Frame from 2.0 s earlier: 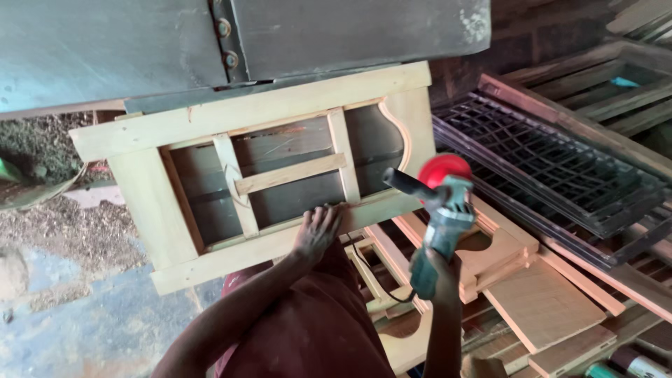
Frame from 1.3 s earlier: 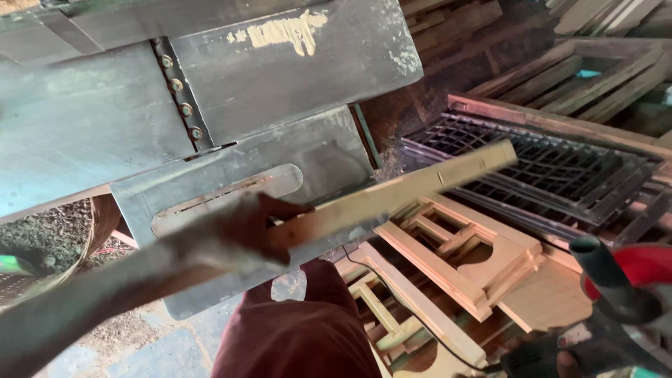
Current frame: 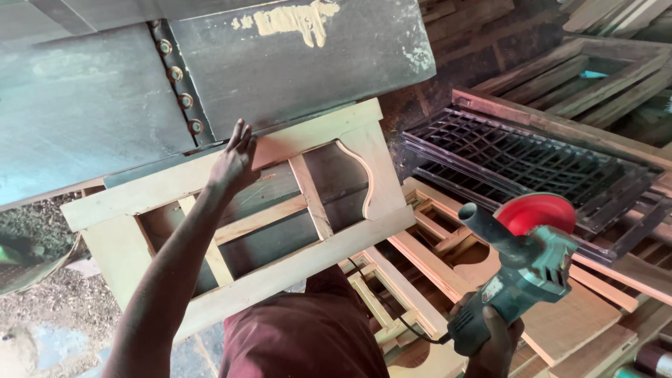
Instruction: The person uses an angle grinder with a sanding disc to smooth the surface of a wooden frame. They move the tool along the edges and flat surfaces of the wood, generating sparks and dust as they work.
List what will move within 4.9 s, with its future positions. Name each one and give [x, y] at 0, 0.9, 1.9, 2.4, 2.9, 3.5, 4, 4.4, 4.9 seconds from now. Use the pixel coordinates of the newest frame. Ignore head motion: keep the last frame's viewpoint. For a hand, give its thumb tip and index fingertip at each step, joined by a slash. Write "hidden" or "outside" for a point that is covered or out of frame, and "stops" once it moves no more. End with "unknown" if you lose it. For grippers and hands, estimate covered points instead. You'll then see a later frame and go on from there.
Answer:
angle grinder with red disc: [522, 275] [319, 228] [100, 226] [112, 226] [101, 226] [145, 209] [92, 215] [155, 210] [158, 203]
pale wooden frame with crossbars: [250, 225] [235, 222] stops
left hand: [256, 170]/[254, 134] [217, 267]/[170, 211] [38, 254]/[40, 258] [61, 248]/[64, 260] [52, 245]/[54, 261] [95, 231]/[95, 238] [35, 240]/[39, 250] [103, 228]/[105, 232] [105, 220]/[106, 225]
right hand: [487, 311]/[482, 292] [322, 274]/[327, 262] [93, 248]/[130, 253] [97, 249]/[133, 251] [86, 248]/[120, 252] [138, 230]/[165, 237] [85, 239]/[122, 246] [143, 231]/[170, 238] [142, 227]/[170, 235]

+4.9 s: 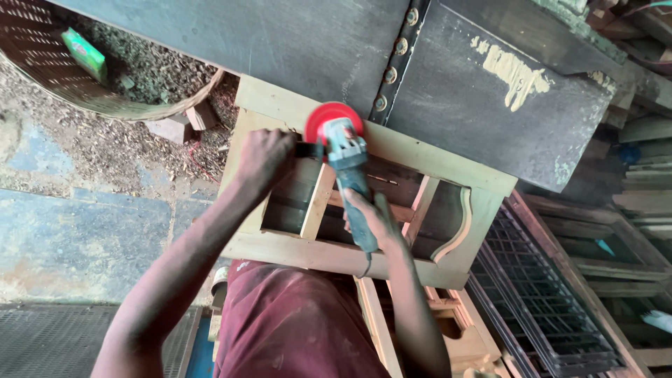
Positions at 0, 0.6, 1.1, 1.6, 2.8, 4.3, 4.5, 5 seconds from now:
angle grinder with red disc: [349, 169] [343, 178] [358, 201] [356, 223] [358, 208] [355, 230] [359, 210] [359, 201]
left hand: [285, 145]/[281, 148] [280, 150]/[275, 154] [299, 176]/[294, 179] [303, 192]/[299, 193] [302, 177]/[300, 176] [304, 204]/[298, 205] [304, 183]/[298, 181] [304, 175]/[298, 172]
right hand: [348, 191]/[346, 203] [344, 199]/[342, 209] [359, 226]/[354, 236] [356, 244]/[351, 251] [358, 232]/[351, 243] [357, 251]/[351, 261] [358, 234]/[354, 244] [360, 226]/[354, 237]

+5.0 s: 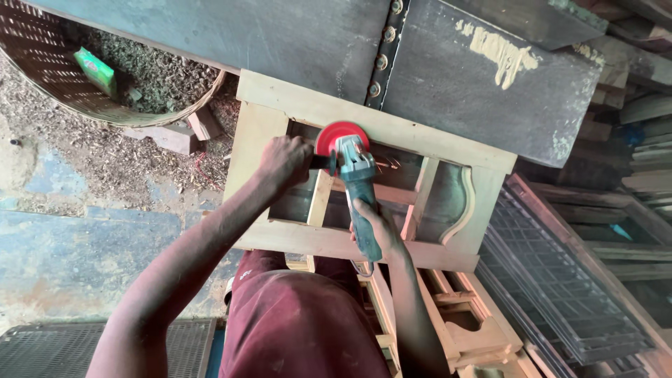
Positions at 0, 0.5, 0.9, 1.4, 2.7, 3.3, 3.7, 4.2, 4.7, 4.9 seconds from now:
angle grinder with red disc: [357, 184] [370, 172] [347, 161] [367, 173] [362, 160] [305, 138] [346, 158] [401, 186] [360, 166] [329, 147]
left hand: [302, 165]/[297, 162] [311, 155]/[308, 150] [285, 147]/[282, 148] [307, 159]/[305, 155] [302, 145]/[298, 143] [243, 130]/[235, 134] [286, 145]/[281, 151] [343, 169]/[341, 169] [298, 158]/[295, 155] [272, 140]/[265, 142]
right hand: [358, 205]/[354, 219] [371, 192]/[368, 203] [348, 178]/[349, 190] [367, 189]/[367, 198] [361, 176]/[359, 190] [310, 153]/[315, 168] [354, 175]/[353, 189] [404, 205]/[399, 210] [369, 185]/[367, 196] [348, 167]/[348, 187]

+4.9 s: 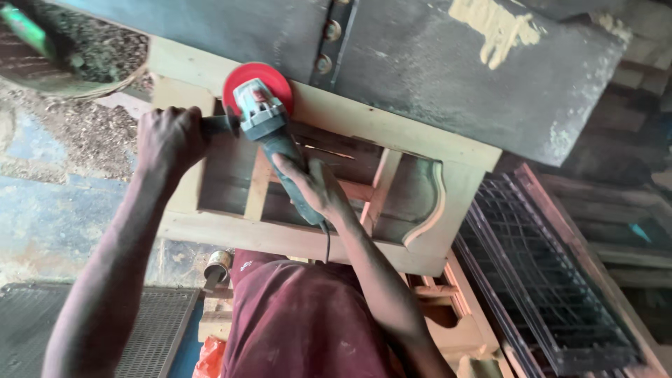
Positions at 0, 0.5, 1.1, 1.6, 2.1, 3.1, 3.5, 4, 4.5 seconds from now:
angle grinder with red disc: [273, 136] [433, 194] [428, 192] [436, 225] [419, 220] [425, 234] [424, 221] [429, 208] [395, 177]
left hand: [209, 125]/[203, 127] [374, 171]/[374, 175] [366, 169]/[361, 172] [378, 199]/[376, 202] [363, 185]/[359, 190] [371, 196]/[369, 198] [369, 191]/[366, 196] [374, 184]/[372, 188] [332, 150]/[328, 150]
right hand: [283, 165]/[293, 184] [438, 209]/[429, 217] [435, 213]/[428, 221] [442, 245]/[432, 254] [427, 236]/[414, 245] [430, 244]/[416, 255] [427, 239]/[416, 250] [433, 229]/[421, 241] [399, 197]/[391, 208]

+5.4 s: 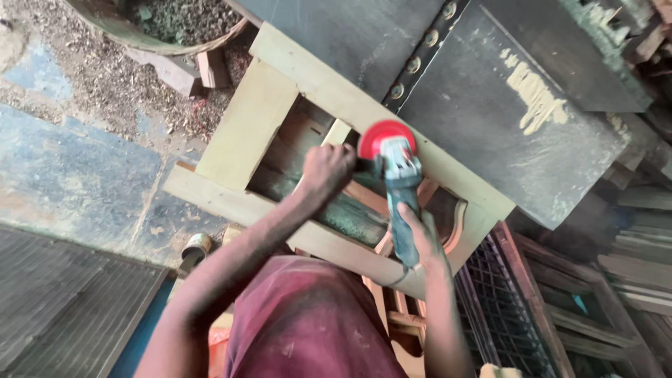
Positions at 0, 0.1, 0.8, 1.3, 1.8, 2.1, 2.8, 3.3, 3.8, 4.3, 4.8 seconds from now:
angle grinder with red disc: [401, 188] [381, 174] [357, 177] [379, 181] [359, 153] [438, 212] [397, 194] [458, 234] [420, 204] [513, 264] [414, 190]
left hand: [342, 160]/[342, 150] [322, 149]/[321, 138] [297, 150]/[294, 148] [318, 156]/[316, 157] [297, 128]/[296, 117] [387, 179]/[385, 181] [340, 160]/[332, 165] [404, 198]/[398, 197] [363, 172]/[355, 179] [465, 227]/[462, 227] [373, 165]/[363, 170]
right hand: [402, 206]/[393, 215] [384, 193]/[378, 202] [359, 194]/[357, 202] [380, 198]/[372, 208] [364, 173]/[356, 185] [439, 229]/[424, 237] [409, 220]/[396, 226] [459, 254]/[444, 256] [435, 233]/[419, 238] [518, 282]/[499, 276] [433, 224]/[424, 227]

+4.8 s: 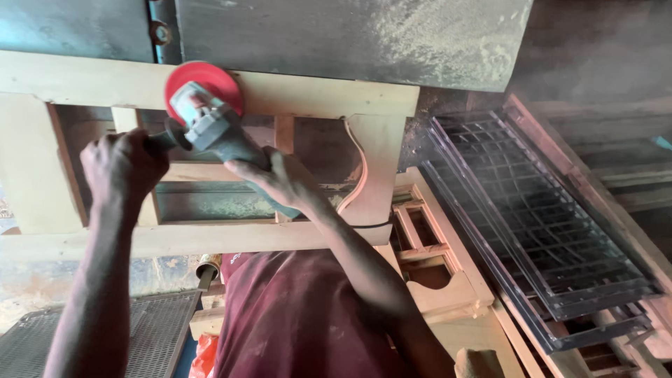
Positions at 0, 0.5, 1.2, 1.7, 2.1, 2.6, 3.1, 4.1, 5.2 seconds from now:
angle grinder with red disc: [226, 140] [396, 156] [384, 181] [390, 166] [334, 146] [425, 154] [390, 171] [385, 205] [392, 238]
left hand: [161, 137]/[159, 148] [324, 141]/[321, 146] [323, 157]/[316, 157] [327, 140]/[318, 133] [268, 130]/[261, 140] [365, 116]/[360, 120] [331, 146]/[325, 146] [329, 182]/[323, 183] [344, 214]/[339, 216]
right hand: [245, 170]/[262, 174] [399, 181]/[393, 187] [390, 201]/[380, 207] [394, 185]/[385, 195] [351, 171]/[347, 179] [429, 169]/[414, 180] [395, 193]/[386, 201] [389, 227]/[382, 232] [393, 255]/[385, 258]

